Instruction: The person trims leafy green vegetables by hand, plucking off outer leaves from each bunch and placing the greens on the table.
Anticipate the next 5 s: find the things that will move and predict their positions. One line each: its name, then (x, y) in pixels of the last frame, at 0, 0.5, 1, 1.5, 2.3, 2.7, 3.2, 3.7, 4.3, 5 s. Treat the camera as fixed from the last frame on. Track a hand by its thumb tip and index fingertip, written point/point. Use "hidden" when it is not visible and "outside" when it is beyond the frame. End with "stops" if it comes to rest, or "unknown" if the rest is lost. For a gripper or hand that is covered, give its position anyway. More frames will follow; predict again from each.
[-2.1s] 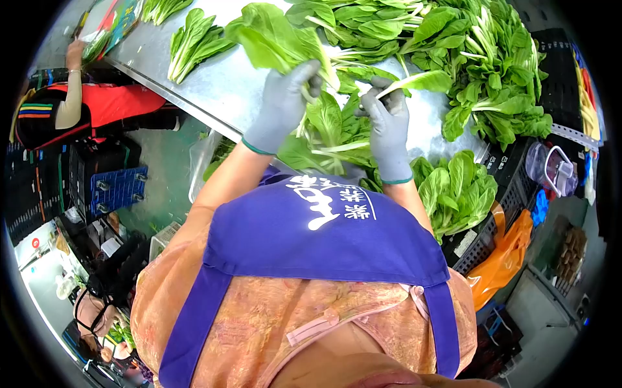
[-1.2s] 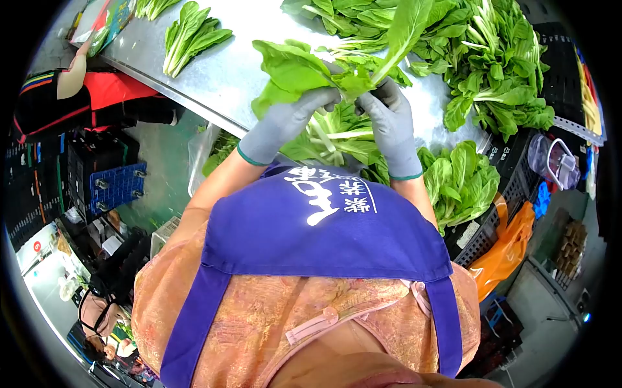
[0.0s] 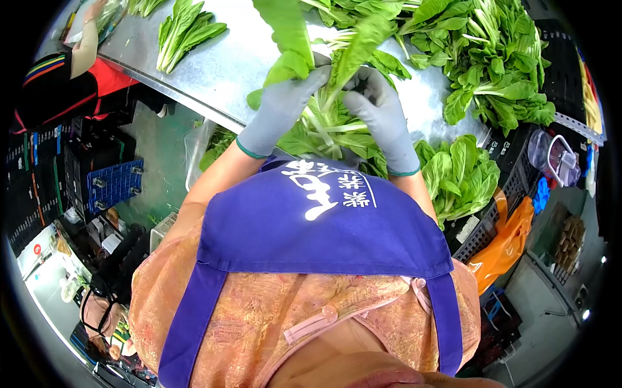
bunch of leafy greens: (294, 53) (314, 57) (308, 58) (317, 64) (324, 73) (312, 69) (322, 71) (275, 64) (268, 57) (285, 31)
bok choy plant: hidden hidden hidden hidden hidden hidden hidden (344, 40) (408, 32) (372, 34)
broad green leaf: (362, 47) (399, 55) (395, 75) (393, 62) (388, 105) (377, 95) hidden hidden hidden hidden
left hand: (331, 79)/(325, 65) (316, 86)/(329, 70) (318, 89)/(328, 74) (328, 89)/(338, 80) (329, 101)/(334, 94) (323, 90)/(329, 87) (328, 105)/(329, 95) (307, 98)/(311, 86) (301, 73)/(304, 73) (339, 74)/(351, 63)
right hand: (346, 91)/(343, 81) (353, 85)/(359, 69) (363, 94)/(363, 81) (383, 74)/(384, 59) (371, 99)/(371, 83) (411, 70)/(412, 56) (336, 95)/(340, 91) (351, 37)/(353, 28) (447, 63)/(451, 48) (358, 91)/(355, 80)

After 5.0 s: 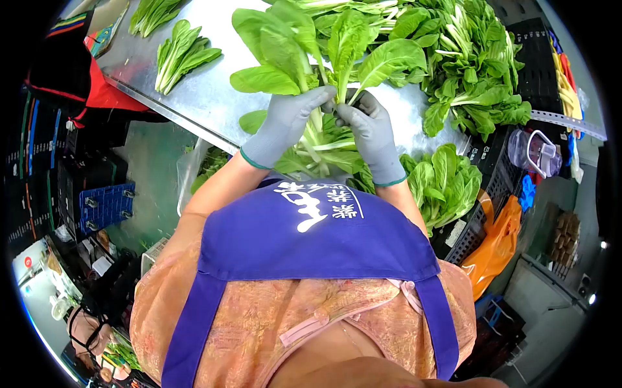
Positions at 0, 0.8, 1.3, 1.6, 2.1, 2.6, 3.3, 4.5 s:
bunch of leafy greens: (277, 56) (272, 63) (271, 73) (283, 75) (219, 72) (234, 79) (222, 93) (247, 75)
bok choy plant: (352, 56) (345, 70) (333, 70) (317, 74) hidden hidden hidden hidden
left hand: (324, 93)/(334, 83) (310, 91)/(317, 78) (296, 106)/(316, 93) (306, 115)/(318, 96) (247, 78)/(252, 67) (264, 91)/(265, 85) (248, 96)/(253, 93) (286, 89)/(290, 81)
right hand: (341, 108)/(338, 99) (339, 114)/(333, 109) (342, 112)/(334, 108) (326, 121)/(325, 116) (334, 150)/(335, 138) (339, 74)/(336, 62) (300, 120)/(299, 108) (364, 85)/(365, 75)

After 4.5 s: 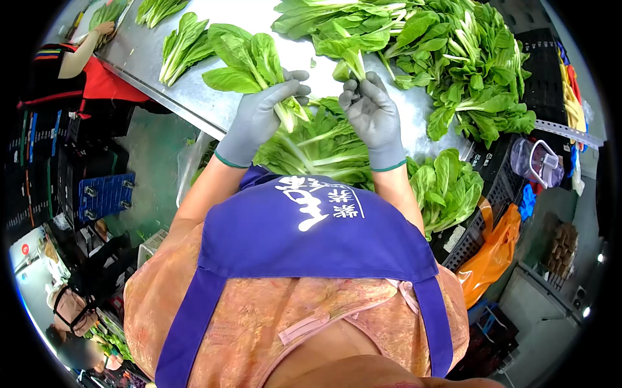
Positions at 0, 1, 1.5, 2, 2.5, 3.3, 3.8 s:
bunch of leafy greens: (253, 70) (237, 59) (252, 75) (265, 73) (159, 37) (188, 47) (188, 47)
small bok choy plant: (348, 53) (305, 71) (313, 71) (291, 80) hidden hidden hidden
left hand: (292, 85)/(296, 78) (286, 91)/(296, 76) (291, 91)/(297, 75) (293, 99)/(300, 88) (179, 38)/(163, 38) (255, 60)/(242, 39) (307, 119)/(302, 93)
right hand: (370, 86)/(372, 76) (327, 124)/(327, 102) (319, 101)/(325, 95) (304, 119)/(307, 114) (327, 123)/(324, 112) (359, 21)/(358, 15) (332, 4)/outside

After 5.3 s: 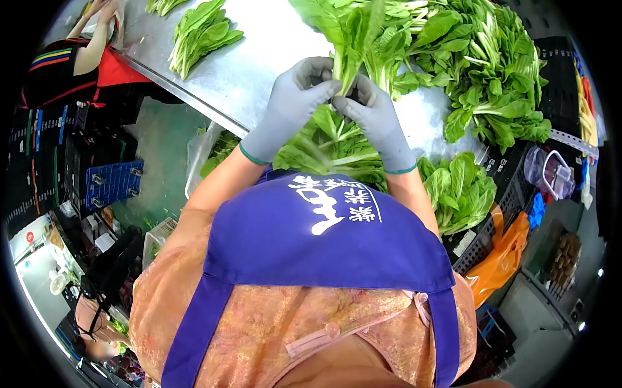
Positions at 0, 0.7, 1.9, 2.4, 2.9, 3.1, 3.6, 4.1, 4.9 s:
bunch of leafy greens: (345, 39) (343, 52) (289, 41) (313, 44) (305, 47) (305, 48) (307, 56) (325, 45) (312, 47)
large bok choy plant: (387, 53) (387, 53) (382, 59) (399, 54) (385, 51) (370, 48) (406, 54) (362, 48) (365, 48)
left hand: (337, 83)/(337, 67) (336, 89)/(336, 77) (321, 70)/(329, 63) (356, 80)/(357, 82) (349, 70)/(356, 75) (350, 72)/(356, 76) (343, 98)/(347, 95) (358, 84)/(354, 83) (354, 84)/(351, 86)
right hand: (336, 100)/(336, 89) (349, 103)/(345, 99) (380, 96)/(394, 88) (375, 93)/(381, 84) (377, 85)/(380, 68) (383, 85)/(380, 70) (395, 83)/(393, 69) (350, 96)/(359, 83) (356, 97)/(356, 79)

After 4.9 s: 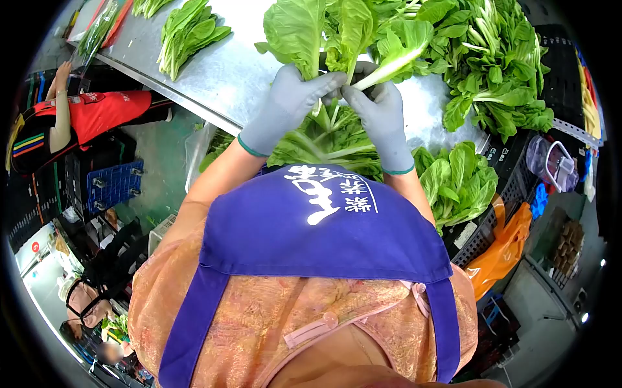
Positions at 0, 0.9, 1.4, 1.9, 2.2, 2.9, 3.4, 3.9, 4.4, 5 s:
bunch of leafy greens: (296, 41) (319, 58) (321, 50) (302, 43) (325, 47) (322, 59) (281, 49) (301, 59) (315, 49) (284, 60)
large bok choy plant: (352, 39) (383, 49) (344, 50) hidden hidden hidden hidden hidden hidden hidden
small leafy sprig: hidden hidden hidden (384, 62) (384, 62) (384, 62) (384, 62) (416, 57) (400, 59) hidden
left hand: (344, 77)/(341, 79) (335, 100)/(339, 98) (338, 76)/(345, 67) (322, 76)/(329, 77) (339, 90)/(343, 83) (333, 97)/(339, 81) (291, 62)/(310, 40) (308, 81)/(338, 52) (339, 80)/(345, 66) (304, 85)/(310, 79)
right hand: (346, 90)/(347, 71) (372, 78)/(371, 73) (346, 96)/(336, 91) (350, 112)/(363, 94) (352, 73)/(361, 62) (350, 103)/(348, 92) (387, 77)/(397, 69) (409, 81)/(412, 70) (385, 87)/(381, 70) (356, 54)/(350, 41)

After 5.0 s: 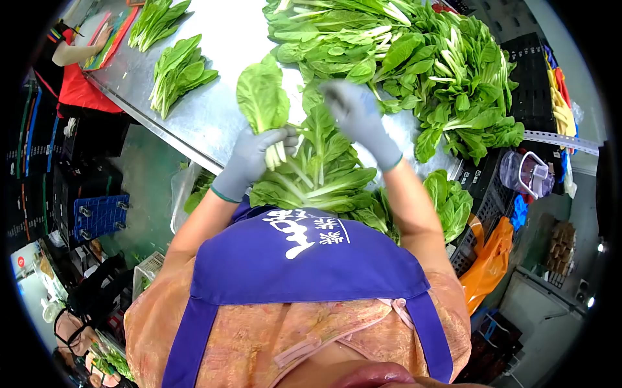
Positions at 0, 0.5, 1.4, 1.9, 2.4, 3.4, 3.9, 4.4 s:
bunch of leafy greens: (265, 107) (253, 108) (256, 94) (257, 97) (261, 97) (266, 101) (275, 97) (264, 95)
bok choy plant: hidden (366, 18) (334, 89) (284, 94) (286, 92) (314, 92) (314, 98) hidden
left hand: (283, 130)/(289, 124) (271, 133)/(280, 131) (284, 116)/(292, 110) (281, 112)/(290, 101) (287, 118)/(291, 106) (295, 130)/(304, 122) (293, 134)/(309, 127) (286, 117)/(292, 112)
right hand: (330, 100)/(324, 88) (383, 40)/(377, 34) (340, 138)/(327, 119) (327, 136)/(331, 131) (307, 144)/(310, 126) (317, 137)/(323, 134) (318, 136)/(326, 128) (356, 52)/(354, 47)

